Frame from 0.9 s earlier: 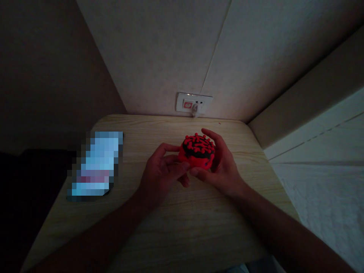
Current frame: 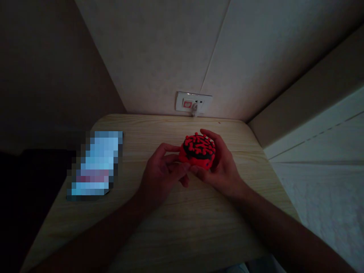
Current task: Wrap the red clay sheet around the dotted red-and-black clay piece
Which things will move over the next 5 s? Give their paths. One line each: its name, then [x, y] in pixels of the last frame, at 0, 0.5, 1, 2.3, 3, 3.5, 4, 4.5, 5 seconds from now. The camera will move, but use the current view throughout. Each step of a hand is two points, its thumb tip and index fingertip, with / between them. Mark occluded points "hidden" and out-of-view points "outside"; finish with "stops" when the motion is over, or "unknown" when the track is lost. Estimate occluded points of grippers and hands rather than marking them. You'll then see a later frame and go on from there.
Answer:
left hand: [192, 165]/[180, 154] [192, 163]/[179, 154] [189, 162]/[179, 153] [190, 161]/[180, 153] [189, 161]/[180, 153] [188, 163]/[179, 152] [194, 165]/[179, 150] [197, 170]/[180, 147] [196, 168]/[181, 146]
right hand: [190, 174]/[202, 132] [193, 173]/[202, 131] [190, 183]/[202, 130] [190, 183]/[201, 131] [194, 176]/[202, 130] [193, 179]/[202, 131] [192, 173]/[201, 133] [193, 182]/[202, 132] [194, 177]/[202, 133]

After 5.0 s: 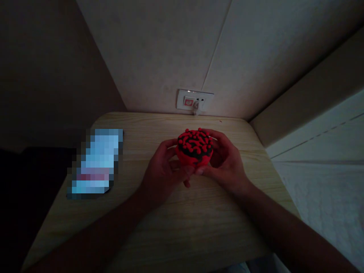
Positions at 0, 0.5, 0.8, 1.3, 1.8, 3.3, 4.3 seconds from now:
red-and-black dotted clay piece with red wrap: [195, 148] [197, 151] [195, 149] [191, 151] [189, 149] [188, 150] [185, 152]
left hand: [198, 168]/[182, 145] [198, 174]/[179, 150] [196, 169]/[181, 147] [197, 172]/[187, 146] [195, 167]/[187, 146] [197, 168]/[189, 148] [192, 167]/[187, 154]
right hand: [196, 176]/[203, 132] [193, 176]/[202, 135] [196, 175]/[201, 134] [195, 177]/[201, 134] [195, 170]/[198, 136] [193, 166]/[196, 141] [191, 175]/[192, 144]

